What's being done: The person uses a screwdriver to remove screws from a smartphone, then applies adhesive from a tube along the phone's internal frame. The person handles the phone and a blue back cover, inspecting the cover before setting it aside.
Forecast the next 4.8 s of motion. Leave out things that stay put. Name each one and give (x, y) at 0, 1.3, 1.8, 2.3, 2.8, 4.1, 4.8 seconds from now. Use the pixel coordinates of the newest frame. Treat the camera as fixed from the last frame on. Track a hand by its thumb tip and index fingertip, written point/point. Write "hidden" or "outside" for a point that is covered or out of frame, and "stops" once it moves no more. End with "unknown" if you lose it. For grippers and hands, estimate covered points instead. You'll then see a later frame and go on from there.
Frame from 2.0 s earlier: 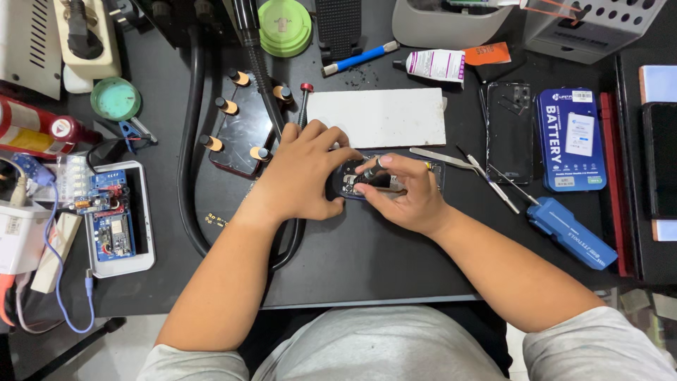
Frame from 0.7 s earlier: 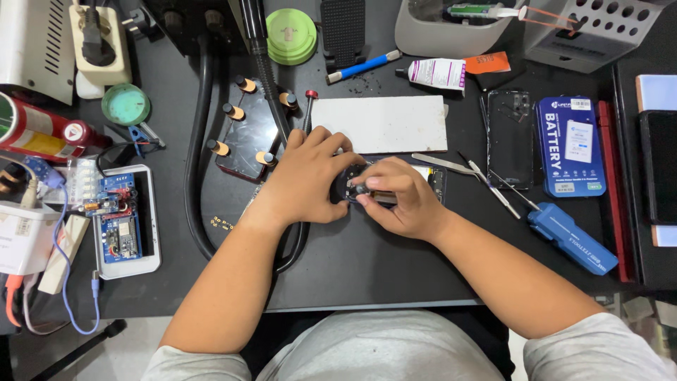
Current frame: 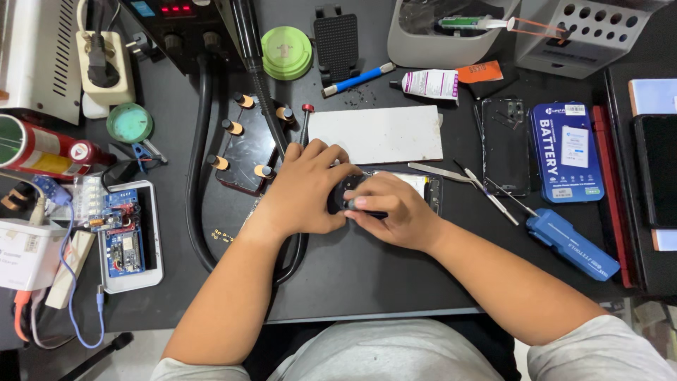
opened blue smartphone: (389, 195) (389, 194) (387, 192) (379, 196) (392, 196) (385, 207) (383, 207)
dark gray precision screwdriver: (363, 207) (362, 205) (364, 195) (403, 152) (443, 135) (409, 153) (414, 152)
left hand: (342, 218)/(355, 176) (340, 219)/(354, 176) (339, 217)/(354, 178) (346, 226)/(351, 193) (370, 225)/(386, 188) (377, 197)/(370, 187) (375, 192)/(368, 189)
right hand: (348, 215)/(358, 199) (350, 213)/(359, 197) (358, 207)/(364, 183) (397, 167)/(429, 130) (431, 144)/(471, 123) (411, 148)/(433, 120) (410, 157)/(444, 125)

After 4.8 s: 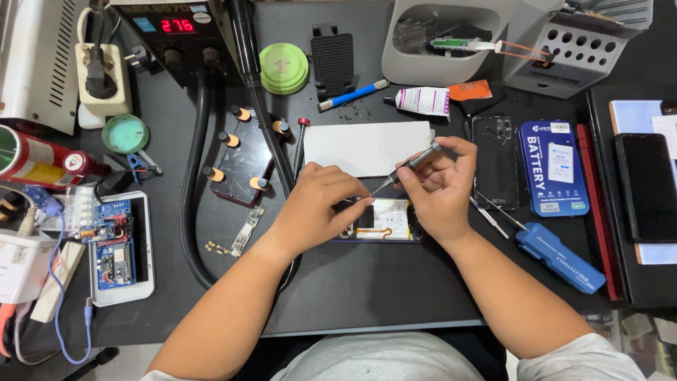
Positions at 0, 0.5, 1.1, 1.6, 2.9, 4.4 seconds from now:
dark gray precision screwdriver: (407, 166) (405, 179) (416, 170) (414, 165) (439, 173) (426, 176)
left hand: (369, 205)/(363, 202) (366, 202)/(360, 198) (368, 238)/(363, 175) (352, 251)/(361, 194) (353, 236)/(369, 187) (355, 236)/(365, 199)
right hand: (404, 171)/(436, 140) (391, 192)/(432, 166) (402, 183)/(438, 156) (406, 173)/(441, 146) (429, 181)/(461, 160) (417, 186)/(442, 163)

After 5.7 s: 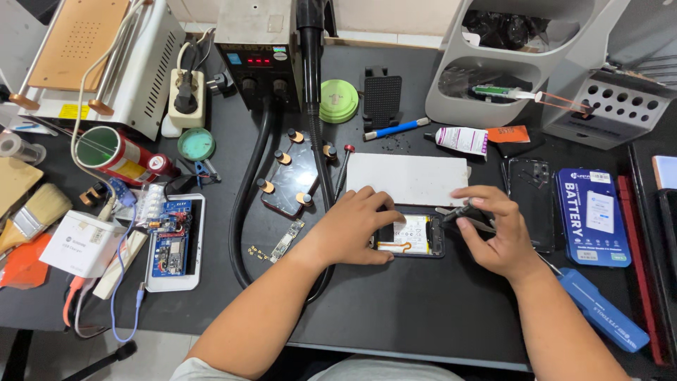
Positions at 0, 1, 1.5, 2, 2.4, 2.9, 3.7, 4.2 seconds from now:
right hand: (461, 219)/(478, 203) (451, 222)/(468, 201) (452, 219)/(470, 202) (452, 220)/(469, 200) (455, 222)/(475, 202) (454, 222)/(472, 204) (453, 221)/(478, 195) (447, 221)/(478, 200)

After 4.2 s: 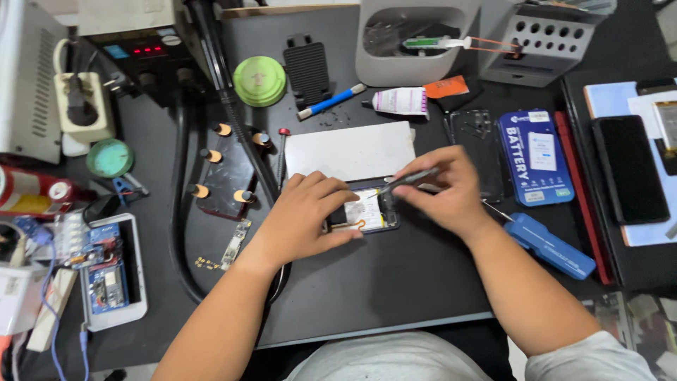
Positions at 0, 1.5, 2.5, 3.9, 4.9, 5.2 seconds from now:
opened blue smartphone: (358, 211) (348, 216) (345, 211) (341, 177) (333, 178) (331, 177)
left hand: (354, 238)/(352, 203) (333, 189)/(328, 186) (327, 183)/(324, 174) (332, 179)/(337, 159) (321, 175)/(327, 154) (321, 175)/(327, 154)
right hand: (399, 189)/(424, 163) (369, 245)/(347, 194) (364, 239)/(344, 184) (356, 194)/(365, 146) (363, 187)/(365, 176) (362, 188)/(366, 180)

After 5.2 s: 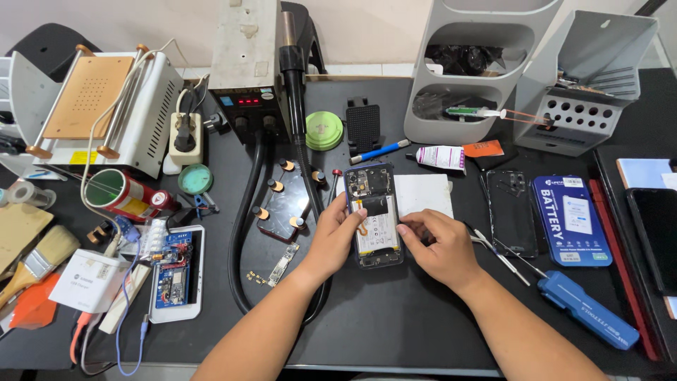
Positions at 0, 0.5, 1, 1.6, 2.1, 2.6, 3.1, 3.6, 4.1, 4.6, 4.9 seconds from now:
opened blue smartphone: (373, 216) (373, 217) (369, 215) (369, 214) (357, 221) (343, 231) (381, 243) (381, 241) (390, 243) stops
small SIM card tray: hidden hidden hidden hidden hidden hidden (442, 194) (433, 214) (440, 224) (438, 227) (436, 229)
left hand: (364, 212)/(371, 195) (362, 212)/(369, 196) (359, 210)/(366, 196) (359, 210)/(366, 193) (350, 210)/(361, 201) (347, 235)/(354, 208) (389, 260)/(370, 233) (386, 248)/(367, 229) (392, 256)/(372, 232) stops
right hand: (401, 228)/(405, 222) (469, 191)/(475, 186) (487, 209)/(517, 191) (512, 199)/(520, 193) (511, 202)/(514, 196) (504, 195)/(505, 190) (451, 198)/(446, 190) (444, 217)/(451, 207) (449, 224)/(457, 217) (443, 229)/(450, 221) (437, 232)/(446, 223)

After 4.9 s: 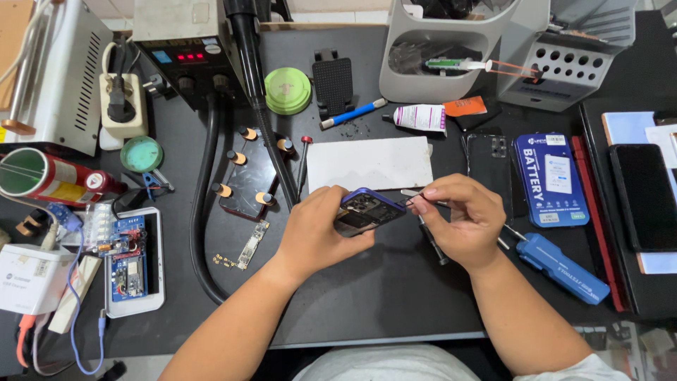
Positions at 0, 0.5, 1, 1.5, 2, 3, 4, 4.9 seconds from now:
opened blue smartphone: (367, 212) (367, 210) (370, 207) (367, 206) (366, 207) (366, 215) (373, 229) (375, 230)
small SIM card tray: (416, 199) (412, 195) (413, 193) (410, 190) (410, 193) (423, 198) (411, 227) (410, 231)
left hand: (371, 229)/(346, 205) (369, 227)/(344, 203) (367, 226)/(347, 204) (365, 223)/(345, 200) (363, 226)/(344, 201) (376, 239)/(356, 211) (375, 234)/(376, 215) (375, 234)/(378, 217)
right hand: (417, 202)/(427, 192) (415, 199)/(424, 189) (411, 202)/(426, 188) (409, 201)/(422, 191) (408, 202)/(420, 194) (425, 204)/(447, 190) (409, 224)/(429, 224) (411, 231)/(418, 231)

